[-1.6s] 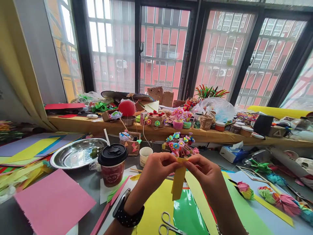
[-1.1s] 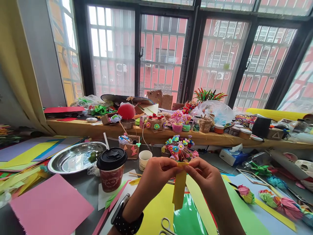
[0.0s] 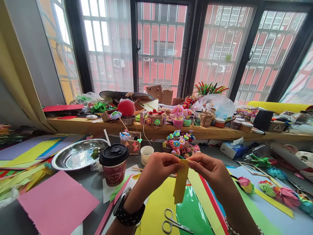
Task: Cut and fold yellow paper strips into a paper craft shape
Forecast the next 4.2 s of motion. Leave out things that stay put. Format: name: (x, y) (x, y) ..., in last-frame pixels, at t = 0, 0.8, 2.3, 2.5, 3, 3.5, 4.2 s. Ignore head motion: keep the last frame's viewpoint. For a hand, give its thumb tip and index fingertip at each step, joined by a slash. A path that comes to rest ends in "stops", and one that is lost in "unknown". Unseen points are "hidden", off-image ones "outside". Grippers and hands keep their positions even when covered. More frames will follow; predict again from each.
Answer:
folded yellow paper strip: (181, 181) (183, 182) (174, 173) (172, 169) (170, 169) (171, 165) (176, 164)
left hand: (184, 167)/(185, 168) (179, 168)/(182, 171) (170, 166)/(174, 169) (164, 162)/(167, 164) (161, 162)/(163, 166) (163, 161)/(164, 164) (174, 165)/(178, 155)
right hand: (189, 163)/(187, 165) (183, 163)/(184, 171) (179, 169)/(178, 175) (183, 168)/(180, 173) (184, 166)/(182, 171) (182, 162)/(179, 167) (187, 161)/(184, 162)

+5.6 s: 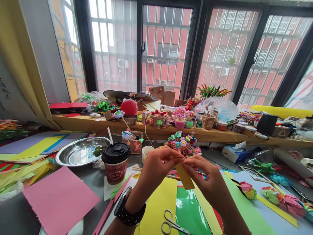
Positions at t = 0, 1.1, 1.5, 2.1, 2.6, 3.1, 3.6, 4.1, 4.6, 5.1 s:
folded yellow paper strip: (183, 174) (183, 165) (183, 165) (190, 179) (185, 178) (177, 170) (177, 177) (181, 177) (177, 183) (178, 184)
left hand: (184, 159)/(185, 159) (183, 159)/(185, 146) (186, 159)/(185, 149) (187, 156)/(189, 165) (185, 152)/(187, 160) (182, 151)/(181, 155) (184, 156)/(184, 161) (186, 161)/(179, 145) (186, 168)/(181, 152) (188, 171)/(183, 154)
right hand: (186, 165)/(181, 169) (184, 167)/(183, 174) (183, 168)/(184, 164) (198, 160)/(193, 156) (191, 167)/(186, 158) (190, 162)/(185, 163) (185, 163)/(183, 168) (188, 161)/(187, 167) stops

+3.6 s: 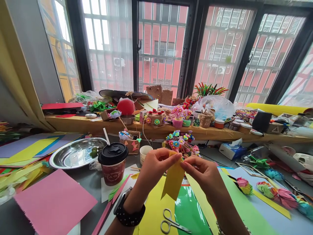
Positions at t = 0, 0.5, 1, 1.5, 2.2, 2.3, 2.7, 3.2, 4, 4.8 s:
folded yellow paper strip: (175, 176) (179, 176) (175, 182) (176, 183) (171, 182) (170, 181) (163, 184) (164, 182) (161, 180) (161, 178)
left hand: (182, 155)/(182, 160) (184, 160)/(176, 144) (183, 167)/(179, 151) (186, 169)/(181, 153) (185, 167)/(179, 151) (184, 168)/(178, 151) (179, 174)/(177, 155) (180, 170)/(176, 154) (175, 165)/(171, 151) (173, 171)/(173, 154)
right hand: (183, 162)/(181, 167) (186, 160)/(185, 166) (186, 161)/(185, 165) (184, 159)/(184, 165) (183, 159)/(182, 167) (182, 159)/(182, 167) (179, 163)/(182, 173) (177, 162)/(180, 173) (175, 163)/(178, 176) (178, 164)/(181, 176)

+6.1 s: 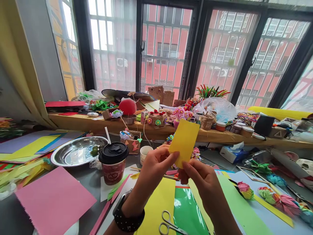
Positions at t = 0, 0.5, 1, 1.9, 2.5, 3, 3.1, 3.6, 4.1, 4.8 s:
folded yellow paper strip: (183, 144) (192, 156) (196, 151) (193, 145) (196, 144) (193, 144) (194, 145) (201, 149) (197, 149) (193, 146)
left hand: (179, 153)/(183, 157) (186, 164)/(186, 174) (188, 167)/(192, 176) (191, 168)/(189, 172) (193, 166)/(193, 171) (193, 166)/(193, 171) (194, 168)/(192, 173) (195, 174)/(190, 178) (194, 173)/(192, 173) (190, 166)/(190, 168)
right hand: (185, 163)/(183, 175) (193, 183)/(185, 178) (191, 173)/(190, 175) (195, 164)/(201, 149) (195, 162)/(194, 168) (194, 162)/(192, 167) (192, 163)/(187, 162) (194, 163)/(186, 154) (191, 161)/(184, 156) (193, 161)/(186, 162)

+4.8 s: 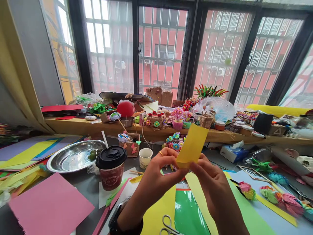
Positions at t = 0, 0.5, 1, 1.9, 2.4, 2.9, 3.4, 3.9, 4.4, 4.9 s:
folded yellow paper strip: (192, 148) (196, 162) (185, 173) (178, 180) (171, 176) (174, 181) (177, 179) (178, 184) (176, 186) (172, 183)
left hand: (190, 169)/(189, 171) (195, 193)/(195, 174) (183, 159)/(186, 157) (181, 155)/(183, 159) (179, 156)/(179, 159) (184, 161)/(185, 168) (184, 164)/(177, 148) (188, 170)/(179, 151) (188, 173)/(181, 154) (185, 170)/(178, 153)
right hand: (192, 163)/(185, 164) (198, 159)/(195, 155) (193, 164)/(192, 158) (190, 172)/(182, 161) (189, 166)/(183, 164) (184, 170)/(182, 175) (186, 167)/(186, 173) (189, 165)/(188, 170) (189, 164)/(188, 173) (186, 167)/(190, 182)

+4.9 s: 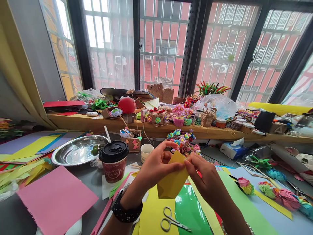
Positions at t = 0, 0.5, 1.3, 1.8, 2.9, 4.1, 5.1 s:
folded yellow paper strip: (174, 176) (170, 178) (180, 141) (177, 142) (188, 147) (184, 141) (171, 173)
left hand: (186, 164)/(179, 148) (183, 169)/(178, 151) (183, 151)/(166, 133) (182, 150)/(168, 133) (186, 158)/(171, 135) (190, 159)/(175, 138) (181, 191)/(172, 175)
right hand: (187, 161)/(190, 175) (185, 162)/(187, 175) (195, 150)/(193, 151) (186, 155)/(186, 162) (193, 167)/(187, 166) (193, 154)/(194, 146) (176, 183)/(176, 187)

